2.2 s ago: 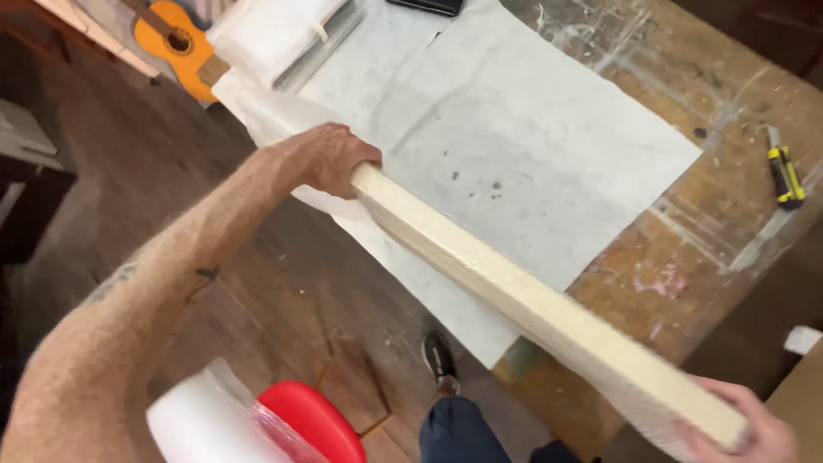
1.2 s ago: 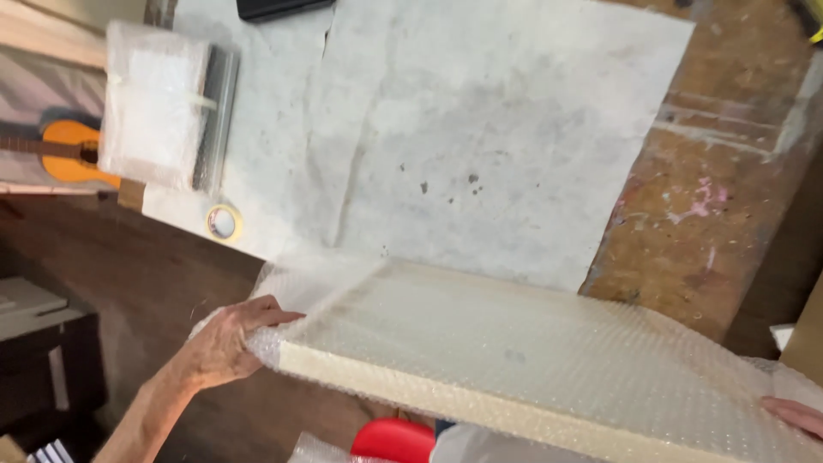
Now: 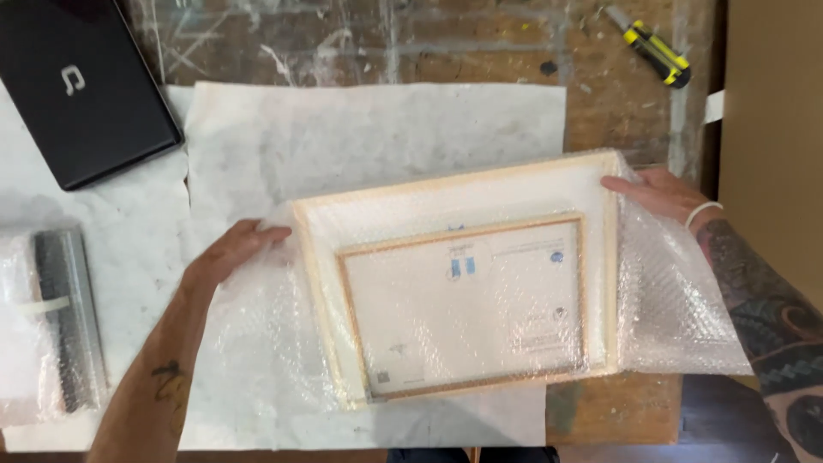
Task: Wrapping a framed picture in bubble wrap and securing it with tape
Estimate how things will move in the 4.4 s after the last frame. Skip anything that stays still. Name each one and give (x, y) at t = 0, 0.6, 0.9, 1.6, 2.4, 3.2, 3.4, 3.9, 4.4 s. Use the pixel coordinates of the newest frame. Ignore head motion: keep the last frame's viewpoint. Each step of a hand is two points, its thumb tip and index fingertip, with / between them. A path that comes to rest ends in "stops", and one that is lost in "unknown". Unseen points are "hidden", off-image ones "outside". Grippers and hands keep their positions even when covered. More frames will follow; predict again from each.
bubble wrap sheet: (463, 302) (466, 291) (436, 292) (357, 311) (430, 295) (430, 296) (434, 290) (442, 288) (458, 279)
left hand: (289, 232)/(269, 235) (253, 248)/(241, 213) (187, 273)/(146, 263) (297, 393)/(300, 392) (376, 424)/(372, 393) (331, 325)/(322, 318) (359, 324)/(357, 319) (373, 323)/(368, 310) (421, 329)/(383, 303)
right hand: (602, 180)/(627, 202) (594, 177)/(622, 165) (566, 126)/(569, 99) (266, 233)/(266, 220) (342, 211)/(331, 224) (332, 217)/(337, 231) (340, 211)/(345, 222) (364, 204)/(370, 211) (380, 192)/(379, 205)

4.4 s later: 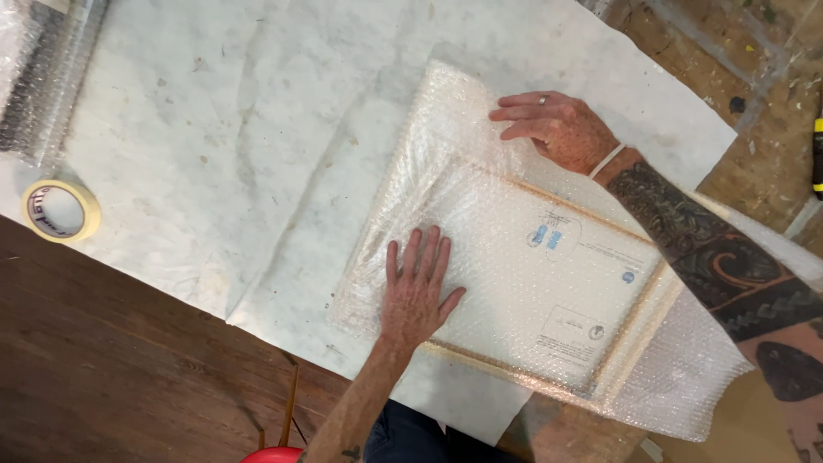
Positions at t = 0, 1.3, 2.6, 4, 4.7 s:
bubble wrap sheet: (547, 257) (566, 280) (504, 276) (534, 284) (544, 286)
left hand: (465, 285)/(449, 238) (392, 334)/(410, 321) (354, 365)/(356, 367) (404, 375)/(413, 368) (431, 350)/(425, 348)
right hand: (519, 123)/(508, 136) (452, 180)/(461, 128) (453, 187)/(456, 128) (456, 181)/(461, 128) (460, 180)/(466, 126)

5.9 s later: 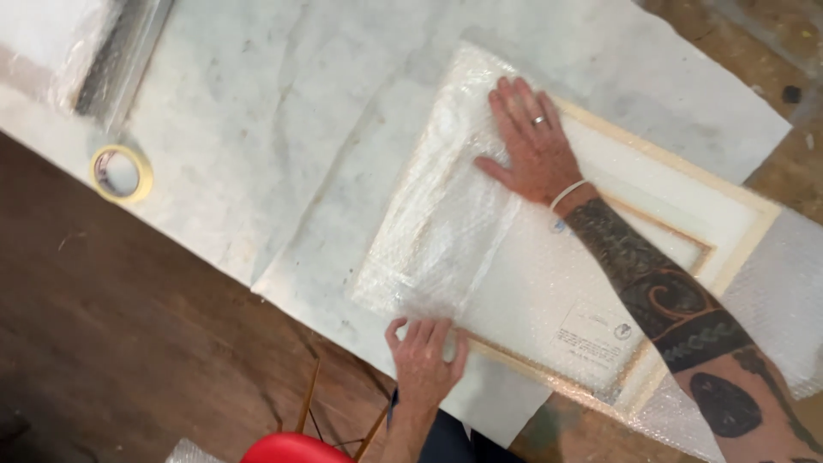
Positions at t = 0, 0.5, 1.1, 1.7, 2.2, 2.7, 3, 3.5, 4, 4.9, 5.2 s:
wooden framed picture: (559, 238) (559, 238) (559, 238) (555, 239) (544, 248) (543, 237) (550, 241) (535, 280) (457, 248) (423, 250) (423, 250)
bubble wrap sheet: (585, 257) (594, 257) (629, 258) (614, 267) (608, 277) (613, 262) (620, 266) (596, 295) (540, 219) (451, 223) (452, 223)
left hand: (457, 328)/(451, 327) (473, 321)/(458, 275) (468, 137)/(506, 57) (482, 136)/(504, 71) (480, 135)/(500, 73) (511, 125)/(510, 81) (528, 125)/(520, 73) (482, 172)/(485, 109) unknown
right hand: (473, 157)/(492, 94) (469, 160)/(497, 89) (478, 159)/(507, 78) (388, 336)/(420, 352) (426, 296)/(421, 323) (421, 306)/(411, 324) (427, 319)/(416, 311) (426, 389)/(429, 373) (492, 446)/(476, 423) (496, 405)/(485, 427) (496, 403)/(484, 426)

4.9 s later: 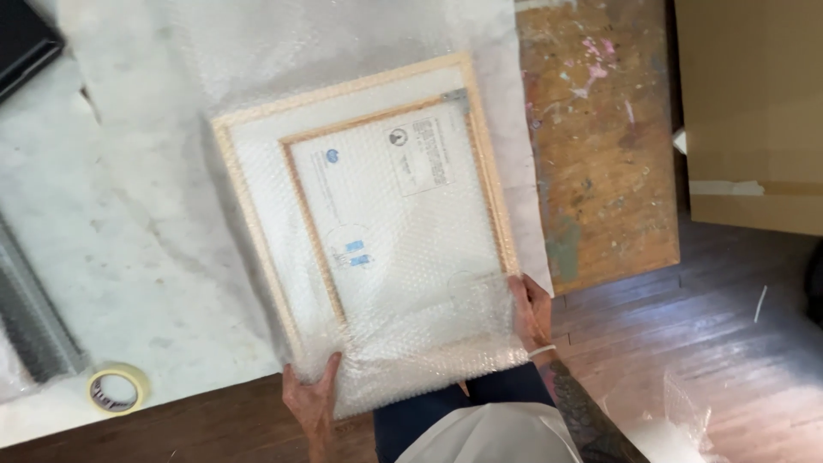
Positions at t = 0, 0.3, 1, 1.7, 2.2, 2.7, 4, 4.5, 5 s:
wooden framed picture: (373, 229) (375, 227) (380, 265) (387, 262) (392, 268) (394, 262) (383, 275) (419, 262) (392, 260)
bubble wrap sheet: (363, 193) (363, 192) (364, 221) (362, 209) (365, 203) (371, 206) (365, 212) (408, 211) (384, 228)
left hand: (337, 353)/(302, 357) (335, 352)/(286, 361) (338, 385)/(308, 385) (342, 376)/(302, 377) (339, 372)/(299, 371) (411, 370)/(394, 348) (508, 351)/(518, 333) (486, 360)/(490, 343) (166, 370)/(127, 370)
right hand: (513, 278)/(522, 299) (512, 277)/(520, 300) (513, 320)/(505, 326) (534, 342)/(530, 325) (513, 359)/(518, 361) (517, 345)/(517, 342) (512, 334)/(513, 317) (526, 322)/(523, 325) (518, 321)/(523, 317)

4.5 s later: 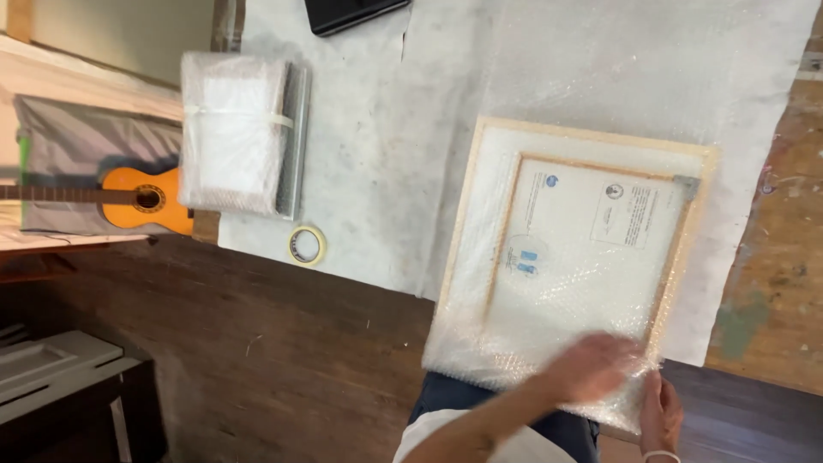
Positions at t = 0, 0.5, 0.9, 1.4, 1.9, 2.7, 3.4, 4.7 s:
wooden framed picture: (572, 268) (548, 254) (547, 244) (553, 245) (557, 251) stops
bubble wrap sheet: (585, 219) (555, 224) (552, 202) (557, 196) stops
masking tape roll: (306, 246) (298, 242) (435, 252) (637, 392) (598, 392) (627, 402) (697, 448) hidden
left hand: (615, 373)/(628, 359) (327, 256)/(306, 241) (430, 274)/(428, 260) (628, 372)/(640, 373) (602, 370)/(602, 367) (635, 375)/(634, 379) outside/(711, 416) (619, 421)/(594, 413)
right hand: (655, 376)/(645, 380) (646, 369)/(649, 372) (644, 366)/(637, 367) (636, 370)/(634, 365) (685, 398)/(679, 390) (688, 419)/(683, 408) (733, 425)/(718, 415) (634, 432)/(636, 422)

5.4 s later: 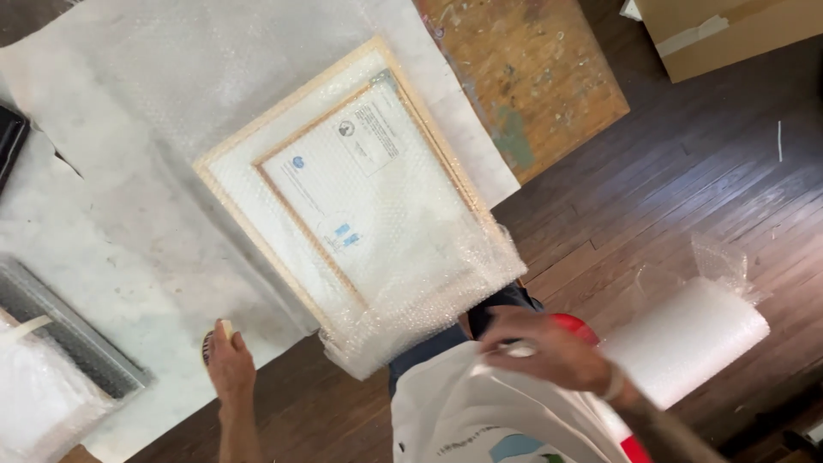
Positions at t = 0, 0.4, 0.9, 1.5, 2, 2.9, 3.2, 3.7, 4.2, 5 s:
masking tape roll: (216, 343) (221, 321) (237, 318) stops
piece of masking tape: (482, 368) (545, 298) (551, 202) (522, 219) (543, 212) (517, 213) (515, 208) (514, 208) (533, 211) (527, 218)
left hand: (235, 334)/(216, 320) (245, 311)/(200, 302) (407, 284)/(380, 260) (490, 266)/(489, 240) (497, 237)/(491, 232) (492, 250)/(488, 224) (490, 232)/(478, 228) (488, 231)/(489, 226) (488, 243)/(496, 219) (485, 246)/(470, 218)
right hand: (481, 364)/(481, 357) (551, 306)/(545, 281) (554, 206)/(557, 209) (505, 260)/(511, 232) (526, 240)/(527, 225) (495, 236)/(505, 232) (495, 232)/(504, 228) (492, 228)/(501, 226) (524, 223)/(525, 205) (526, 218)/(524, 213)

